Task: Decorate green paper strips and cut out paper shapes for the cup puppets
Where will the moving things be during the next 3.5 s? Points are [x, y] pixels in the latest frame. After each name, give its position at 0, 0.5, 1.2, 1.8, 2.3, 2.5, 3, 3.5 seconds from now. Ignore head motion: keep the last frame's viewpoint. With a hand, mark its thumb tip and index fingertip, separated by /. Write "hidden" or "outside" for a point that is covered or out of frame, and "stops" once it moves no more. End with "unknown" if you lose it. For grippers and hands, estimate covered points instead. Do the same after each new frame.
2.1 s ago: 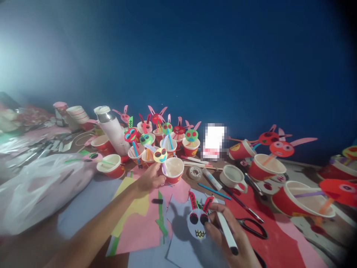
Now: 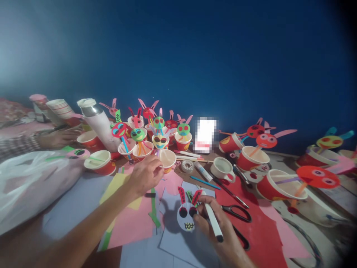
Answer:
pale blue paper bunny face with red ears: [187, 217] [188, 217] [186, 221] [185, 223] [183, 221] [183, 218] [168, 196] [165, 196]
white marker: [213, 221] [213, 222] [212, 223] [212, 222] [209, 224] [211, 225] [206, 214] [194, 236]
bunch of green patterned paper strips: [190, 197] [190, 198] [189, 199] [190, 198] [194, 201] [195, 200] [193, 205] [194, 205]
left hand: [160, 168]/[163, 170] [160, 168]/[165, 163] [182, 212]/[183, 211] [178, 213]/[178, 217] [185, 225]/[178, 229] [183, 219]/[174, 225] [166, 198]/[161, 202] [160, 200]/[159, 202]
right hand: [196, 214]/[197, 205] [196, 213]/[197, 205] [193, 216]/[196, 209] [193, 217]/[194, 208] [192, 216]/[193, 206] [196, 212]/[196, 205] [205, 210]/[194, 203] [197, 229]/[179, 221]

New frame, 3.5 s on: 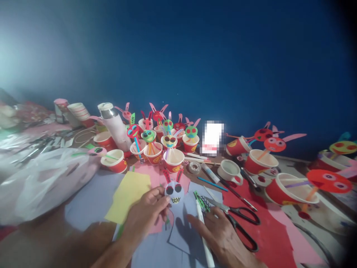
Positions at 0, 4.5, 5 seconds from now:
pale blue paper bunny face with red ears: [175, 193] [140, 194] [140, 194]
white marker: [203, 232] hidden [173, 217]
right hand: [205, 225]/[188, 217] [226, 122]/[226, 122] unknown

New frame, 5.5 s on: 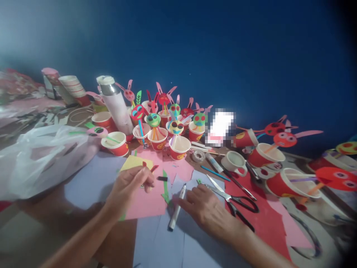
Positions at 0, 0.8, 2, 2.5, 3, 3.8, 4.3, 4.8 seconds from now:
white marker: [177, 208] [215, 186] [223, 187] [218, 190] [217, 189] [262, 180] [236, 212] [208, 219]
black marker cap: [162, 179] [162, 179] [184, 188] [186, 191] [185, 191] [162, 180] hidden hidden
left hand: [148, 168]/[150, 186] [154, 174]/[158, 175] [181, 190]/[181, 192] [181, 194]/[183, 193] [184, 194]/[186, 193] [163, 183]/[166, 182] [197, 242]/[198, 240] [167, 174]/[170, 176]
right hand: [188, 200]/[177, 201] [219, 182]/[210, 186] [220, 181]/[216, 187] [214, 184]/[212, 191] [210, 184]/[208, 191] [253, 173]/[248, 180] [220, 206]/[217, 198] [200, 213]/[195, 208]

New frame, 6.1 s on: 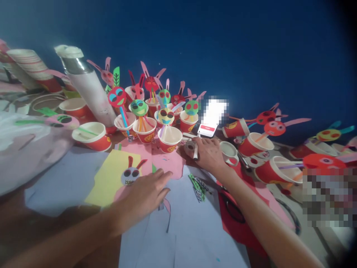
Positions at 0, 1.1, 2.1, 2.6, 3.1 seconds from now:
white marker: [196, 148] [183, 197] [184, 195] [183, 196] [231, 203]
clear tape roll: [190, 148] [171, 193] [173, 192] stops
left hand: [164, 187]/[169, 180] [144, 221]/[157, 218] [143, 187]/[152, 192] [165, 195]/[164, 180] [171, 205]/[177, 181]
right hand: [189, 149]/[193, 142] [173, 201]/[171, 185] [174, 200]/[173, 184] [173, 201]/[172, 186] [214, 201]/[206, 181]

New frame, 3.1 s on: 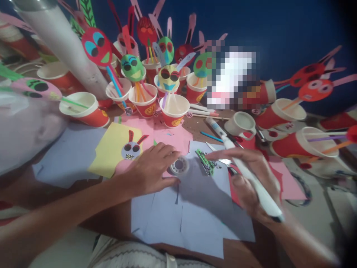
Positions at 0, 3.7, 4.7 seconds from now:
white marker: [251, 181] [192, 190] [208, 212]
right hand: [229, 179]/[218, 156] [194, 213]/[187, 201] [196, 222]/[187, 203]

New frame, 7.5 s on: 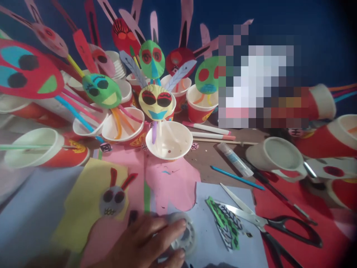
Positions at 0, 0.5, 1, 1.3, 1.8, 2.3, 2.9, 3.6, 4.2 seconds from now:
white marker: hidden hidden outside outside outside [319, 243] [255, 202] [265, 208] [265, 208]
clear tape roll: [182, 236] [181, 235] [181, 238] [183, 242] [183, 247] [182, 249] [185, 249] [186, 247] [186, 252]
black and silver pen: [286, 199] [286, 199] [286, 199] [286, 199] [286, 199] hidden hidden [284, 182] [215, 239]
left hand: [172, 264]/[181, 255] outside/[182, 254] outside/[187, 261] [168, 267]/[188, 263] outside outside/[184, 267] [172, 264]/[185, 259] [174, 266]/[181, 261] outside/[185, 262]

